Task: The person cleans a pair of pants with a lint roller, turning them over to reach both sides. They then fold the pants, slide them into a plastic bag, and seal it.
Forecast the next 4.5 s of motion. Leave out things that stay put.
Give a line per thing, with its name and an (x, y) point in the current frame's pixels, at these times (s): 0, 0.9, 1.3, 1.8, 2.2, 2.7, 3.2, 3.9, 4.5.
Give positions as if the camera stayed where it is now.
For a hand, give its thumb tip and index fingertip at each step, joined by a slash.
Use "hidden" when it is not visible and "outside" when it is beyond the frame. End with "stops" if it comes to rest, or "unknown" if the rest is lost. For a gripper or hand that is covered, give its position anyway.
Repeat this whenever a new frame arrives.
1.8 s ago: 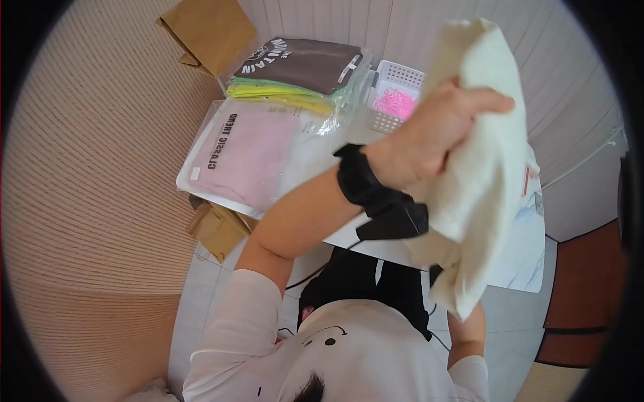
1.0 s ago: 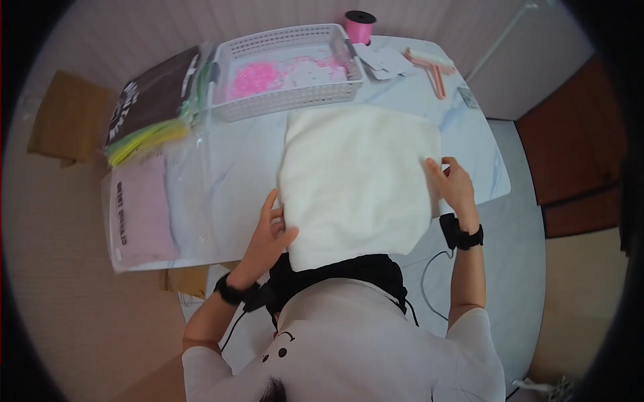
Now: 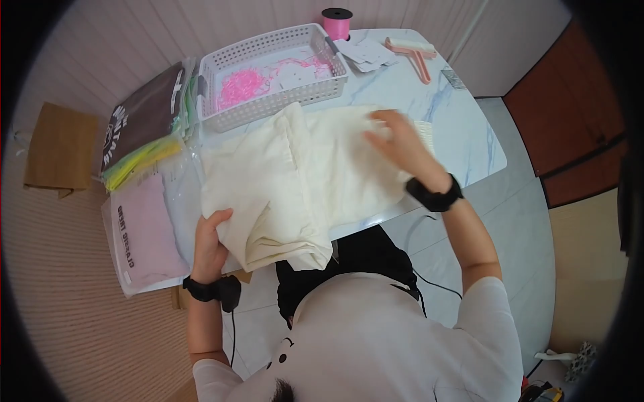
cream pants: (307, 181) (310, 179) (319, 185) (337, 184) (310, 187) (331, 186) (307, 195) stops
pink lint roller: (413, 51) (413, 51) (413, 51) (413, 51) (413, 51) (413, 51) (413, 51) (414, 69) (286, 159)
left hand: (228, 210)/(232, 195) (181, 220)/(178, 195) (288, 234)/(265, 195) (245, 208)/(249, 177) (146, 257)/(138, 239) (182, 229)/(178, 198) (124, 213)/(121, 207) (170, 236)/(155, 216) (284, 180)/(300, 162)
right hand: (367, 135)/(373, 116) (444, 119)/(453, 110) (440, 134)/(452, 127) (461, 124)/(474, 113) (478, 123)/(487, 119) (465, 90)/(471, 79) (414, 68)/(419, 54) (444, 84)/(442, 80) (323, 184)/(318, 151)

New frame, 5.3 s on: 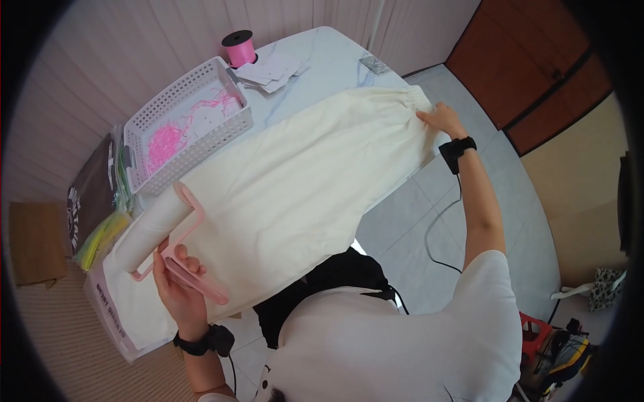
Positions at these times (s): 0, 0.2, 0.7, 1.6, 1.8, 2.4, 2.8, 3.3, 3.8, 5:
pink lint roller: (166, 236) (161, 238) (192, 217) (124, 289) (146, 267) (171, 271) (276, 177) (265, 188) (393, 115) (366, 146)
left hand: (154, 256)/(166, 234) (148, 257)/(160, 234) (202, 226)/(217, 216) (138, 328)/(124, 316) (140, 328)/(126, 315) (148, 298)/(133, 284) (158, 294)/(140, 281) (191, 283)/(170, 259) stops
right hand: (418, 114)/(437, 105) (415, 116)/(432, 117) (268, 249)/(242, 199) (137, 277)/(125, 272) (162, 252)/(147, 247) (192, 255)/(176, 247) (313, 163)/(290, 152) (300, 177)/(278, 164) (422, 114)/(411, 101) (405, 144)/(391, 125)

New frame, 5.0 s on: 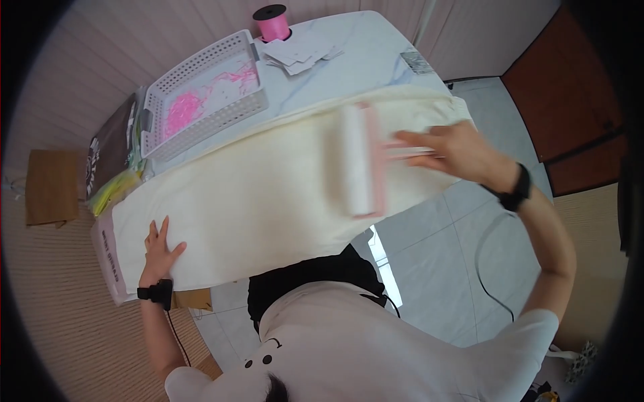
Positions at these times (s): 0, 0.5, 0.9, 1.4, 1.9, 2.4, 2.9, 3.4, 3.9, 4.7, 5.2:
cream pants: (287, 191) (287, 191) (287, 191) (287, 191) (304, 175) (283, 170) (269, 184) (293, 182) (292, 182) (312, 179) (291, 193)
pink lint roller: (367, 159) (362, 123) (455, 135) (427, 170) (482, 105) (480, 110) (500, 74) (489, 86) (453, 68) (552, 142) (531, 64)
left hand: (184, 248)/(166, 219) (185, 248)/(166, 220) (183, 241)/(169, 215) (195, 235)/(179, 208) (318, 202)/(321, 169) (419, 190)/(423, 150) (444, 158)/(435, 106) (370, 125)/(364, 99) (325, 100)/(322, 97) (309, 257)/(317, 222) (228, 220)/(223, 201)
right hand: (414, 167)/(405, 140) (400, 122)/(389, 105) (486, 155)/(483, 132) (462, 186)/(460, 162) (471, 137)/(476, 150) (460, 144)/(465, 147) (446, 125)/(462, 123) (469, 130)/(483, 131) (451, 113)/(460, 109) (510, 176)/(522, 173) (487, 88)/(496, 86)

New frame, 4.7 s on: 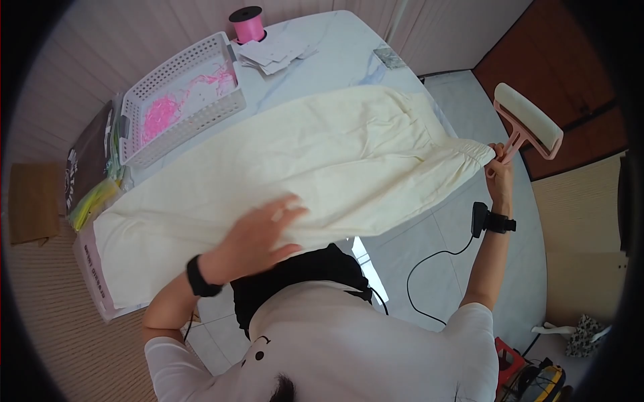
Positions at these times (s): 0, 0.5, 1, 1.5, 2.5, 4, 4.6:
cream pants: (292, 176) (278, 186) (246, 151) (254, 201) (215, 222) (254, 193) (243, 182)
pink lint roller: (525, 125) (503, 54) (507, 53) (505, 104) (211, 174) (409, 81) outside
left hand: (298, 251)/(303, 215) (211, 222)/(206, 203) (149, 188)/(150, 171) (232, 299)/(230, 288) (135, 298)/(123, 280) (76, 254)/(85, 245) (61, 242)/(68, 236)
right hand: (487, 160)/(498, 156) (460, 79)/(469, 76) (468, 69)/(473, 61) (478, 139)/(482, 136) (242, 182)/(259, 162) (414, 118)/(429, 118) (430, 28)/(431, 32)

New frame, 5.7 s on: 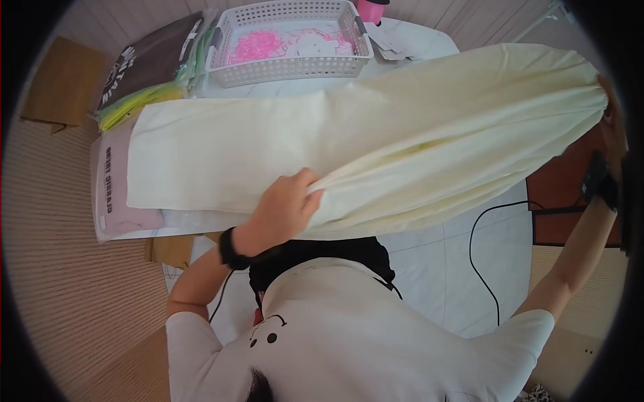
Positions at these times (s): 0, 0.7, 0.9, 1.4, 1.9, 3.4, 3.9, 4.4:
cream pants: (357, 151) (236, 139) (179, 58) (223, 114) (314, 124) (299, 140) (266, 131) (299, 134)
pink lint roller: hidden hidden hidden hidden (526, 103) (493, 120) (497, 123) (498, 132)
left hand: (322, 196)/(312, 185) (46, 211)/(56, 206) unknown

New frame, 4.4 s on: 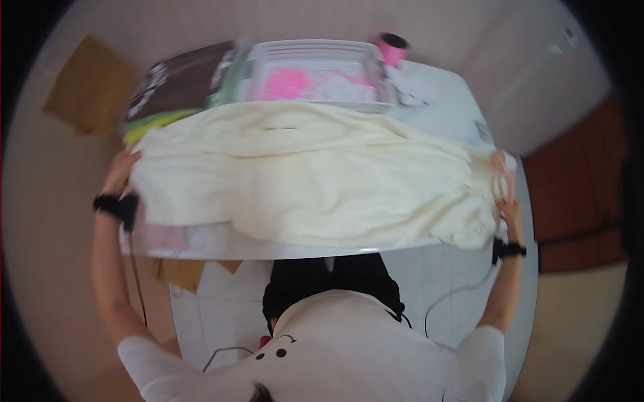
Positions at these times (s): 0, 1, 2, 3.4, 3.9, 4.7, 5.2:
cream pants: (322, 176) (363, 167) (311, 171) (267, 213) (265, 202) (320, 206) (343, 203)
pink lint roller: (504, 173) (553, 140) (489, 176) (152, 207) (220, 204) (330, 191) (495, 201)
left hand: (140, 153)/(146, 152) (163, 110)/(161, 121) (159, 164)/(143, 166) (140, 184)/(146, 184) (147, 185)/(154, 182) (150, 184)/(153, 187) (147, 183)/(147, 194)
right hand: (498, 201)/(499, 201) (526, 159)/(529, 168) (484, 207)/(488, 208) (175, 206)/(181, 190) (251, 205)/(253, 189) (366, 195)/(366, 178) (515, 213)/(515, 201)

